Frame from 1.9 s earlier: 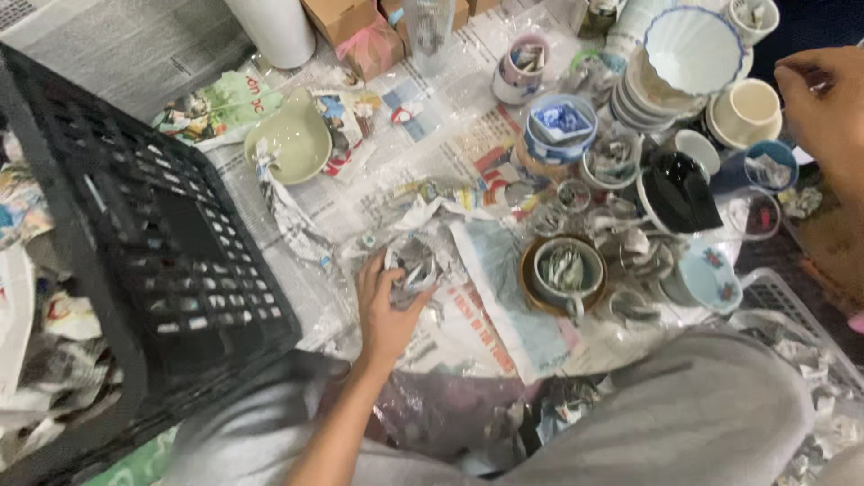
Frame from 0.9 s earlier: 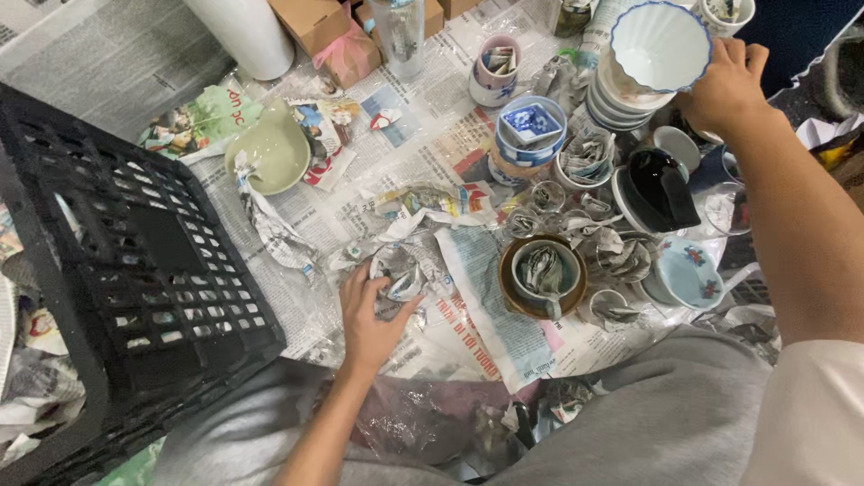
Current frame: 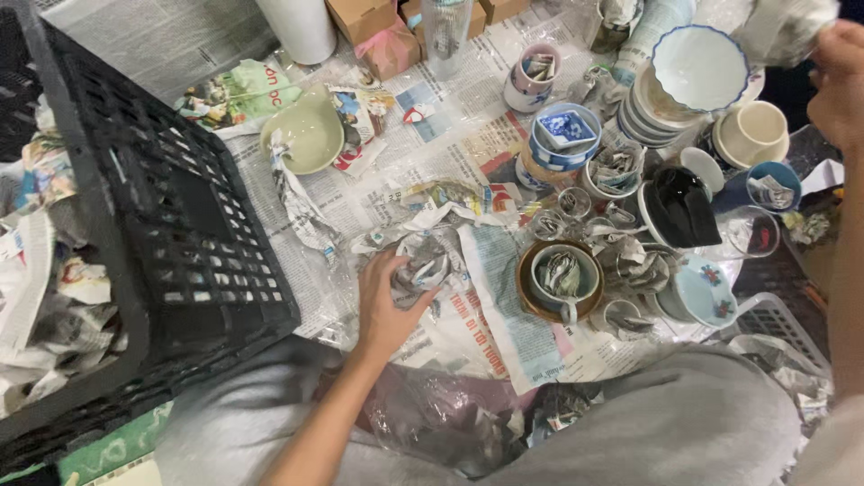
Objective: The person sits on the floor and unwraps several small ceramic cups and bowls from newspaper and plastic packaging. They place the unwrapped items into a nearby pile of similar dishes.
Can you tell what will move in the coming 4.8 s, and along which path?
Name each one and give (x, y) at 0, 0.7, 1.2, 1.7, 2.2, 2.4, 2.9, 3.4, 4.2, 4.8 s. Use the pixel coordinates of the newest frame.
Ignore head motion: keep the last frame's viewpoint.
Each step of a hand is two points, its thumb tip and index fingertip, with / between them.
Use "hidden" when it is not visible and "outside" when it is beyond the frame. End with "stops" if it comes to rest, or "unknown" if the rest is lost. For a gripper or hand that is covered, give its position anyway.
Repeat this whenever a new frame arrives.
newspaper cup wrapper: (788, 27) (460, 314) (415, 384) (415, 437) (408, 421) (410, 425) (422, 425) (432, 427) stops
left hand: (437, 291)/(403, 255) (394, 325)/(415, 298) (381, 348)/(430, 335) (397, 406)/(421, 376) (382, 397)/(406, 367) (383, 401)/(407, 370) (401, 416)/(416, 381) (408, 413)/(424, 380) (425, 394)/(444, 378) (431, 393)/(446, 377)
right hand: (821, 45)/(808, 38) (499, 340)/(486, 318) (457, 436)/(433, 422) outside/(405, 463) (416, 478)/(413, 454) (416, 480)/(412, 459) (420, 476)/(412, 438) (434, 474)/(426, 460) (435, 478)/(430, 450) (450, 485)/(436, 446)

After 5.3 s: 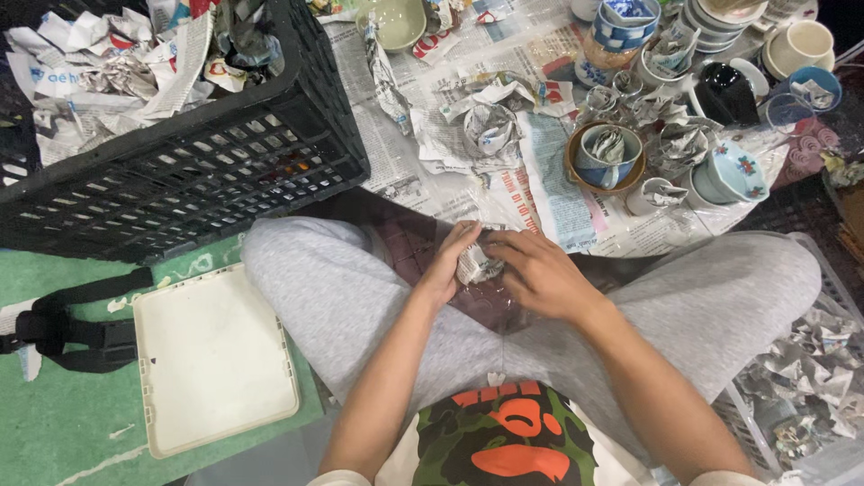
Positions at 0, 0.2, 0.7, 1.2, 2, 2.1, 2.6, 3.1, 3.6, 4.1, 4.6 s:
newspaper cup wrapper: (478, 259) (479, 248) (479, 234) (470, 231) (472, 237) (471, 238) (472, 245) (472, 261) (465, 258) (502, 235) (492, 202)
left hand: (474, 225)/(482, 222) (480, 231)/(486, 223) (486, 252)/(484, 218) (434, 217)/(475, 211) (434, 212)/(482, 209) (433, 212)/(480, 208) (426, 209)/(474, 202) (410, 213)/(488, 213) (448, 226)/(481, 230) (454, 224)/(485, 231) (437, 215)/(468, 213)
right hand: (505, 279)/(487, 248) (494, 266)/(492, 241) (508, 248)/(502, 219) (499, 279)/(492, 267) (467, 311)/(472, 282) (470, 301)/(474, 260) (498, 261)/(500, 247) (487, 261)/(489, 240) (499, 253)/(499, 234) (529, 219)/(522, 199) (544, 207)/(537, 206)

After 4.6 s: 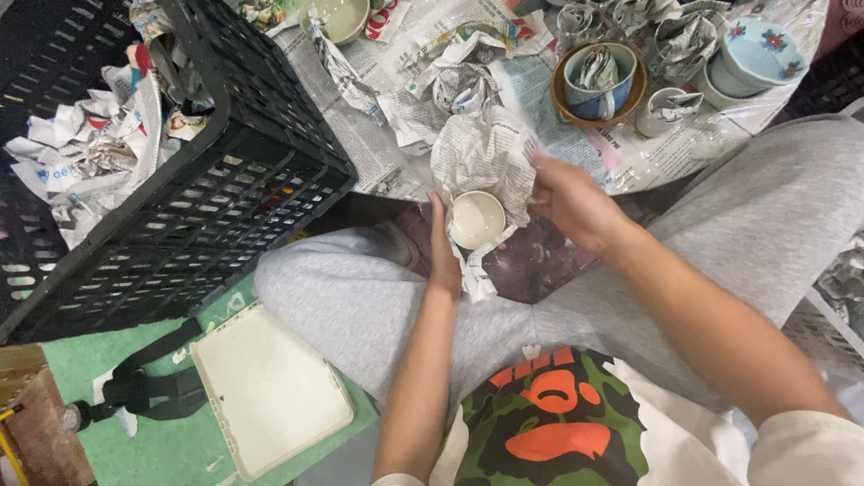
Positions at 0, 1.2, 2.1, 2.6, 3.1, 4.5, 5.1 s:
small red cup with cream interior: (475, 220) (469, 232) (479, 213) (506, 178) (496, 176) (524, 145) (524, 145)
newspaper cup wrapper: (483, 169) (474, 215) (485, 250) (499, 222) (470, 181) (498, 214) (501, 215)
left hand: (429, 199)/(463, 186) (423, 200)/(465, 186) (434, 197)/(476, 190) (456, 222)/(482, 203) (478, 221)/(483, 194) (490, 236)/(484, 206) (460, 223)/(462, 197)
right hand: (537, 159)/(536, 158) (484, 255)/(477, 240) (495, 212)/(519, 192) (526, 175)/(534, 159) (508, 198)/(516, 170) (502, 224)/(526, 145) (527, 212)/(547, 162)

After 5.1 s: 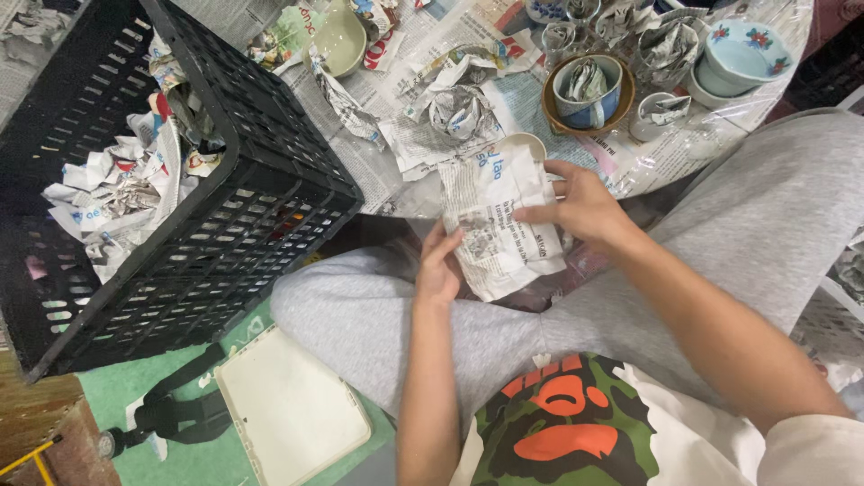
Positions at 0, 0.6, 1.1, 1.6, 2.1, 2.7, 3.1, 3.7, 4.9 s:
newspaper cup wrapper: (499, 223) (530, 246) (528, 281) (509, 256) (515, 245) (510, 243) (516, 235) (516, 238) (506, 238)
left hand: (460, 233)/(462, 208) (471, 255)/(479, 253) (507, 284)/(522, 272) (464, 221)/(500, 229) (497, 239)/(505, 229) (498, 233)/(500, 220) (499, 238)/(494, 227) (504, 248)/(506, 226) (466, 232)/(488, 231)
right hand: (523, 219)/(541, 169) (544, 230)/(540, 224) (541, 252)/(524, 256) (506, 225)/(498, 221) (519, 206)/(511, 183) (510, 243)/(502, 218) (526, 226)/(517, 213) (518, 240)/(509, 193) (530, 227)/(521, 229)

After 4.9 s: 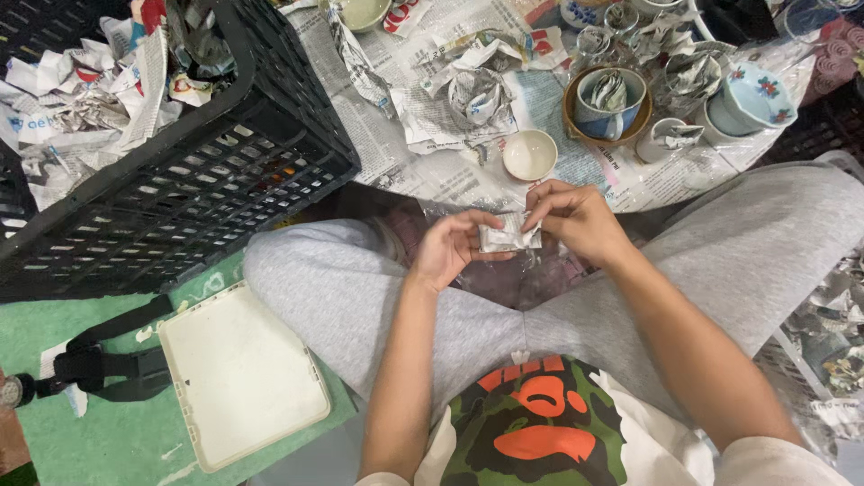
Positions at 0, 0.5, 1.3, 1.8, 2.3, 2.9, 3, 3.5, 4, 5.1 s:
newspaper cup wrapper: (509, 234) (498, 215) (503, 228) (488, 224) (502, 217) (508, 226) (507, 229) (502, 226) (490, 241) (494, 232)
left hand: (469, 221)/(493, 224) (488, 222)/(490, 208) (478, 206)/(505, 222) (483, 221)/(492, 215) (493, 233)/(496, 222) (498, 232)/(497, 210) (497, 231)/(498, 217) (491, 221)/(494, 216) (471, 197)/(482, 232) (492, 204)/(492, 225)
right hand: (535, 227)/(526, 228) (531, 209)/(514, 206) (522, 224)/(513, 209) (508, 246)/(496, 227) (513, 228)/(507, 211) (520, 225)/(512, 216) (519, 227)/(511, 218) (512, 222)/(513, 222) (493, 240)/(497, 240) (512, 207)/(510, 199)

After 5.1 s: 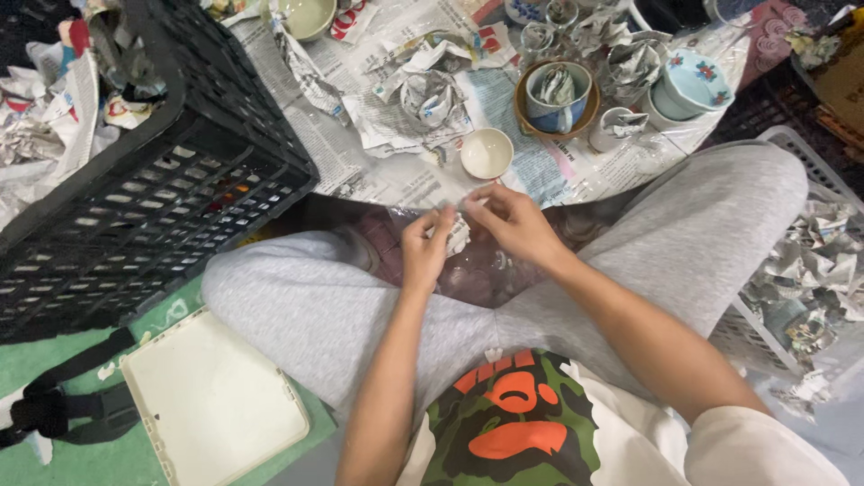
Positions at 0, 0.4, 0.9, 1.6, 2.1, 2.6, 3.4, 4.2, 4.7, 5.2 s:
small red cup with cream interior: (486, 154) (488, 151) (484, 152) (624, 28) outside hidden hidden hidden hidden hidden
newspaper cup wrapper: (455, 235) (453, 228) (452, 226) (492, 174) (486, 178) (483, 166) (480, 163) (476, 155) (547, 183) (850, 264)
left hand: (450, 208)/(453, 228) (448, 205)/(442, 234) (449, 206)/(446, 230) (499, 173)/(501, 171) (486, 170)/(484, 171) (486, 155)/(483, 160) (485, 153)/(481, 156) (476, 149)/(479, 148) (543, 192)/(536, 158) (721, 291)/(734, 274)
right hand: (469, 210)/(467, 201) (486, 190)/(489, 170) (491, 182)/(494, 171) (625, 82)/(636, 54) outside outside outside outside (558, 207)/(554, 170) (840, 277)/(841, 280)

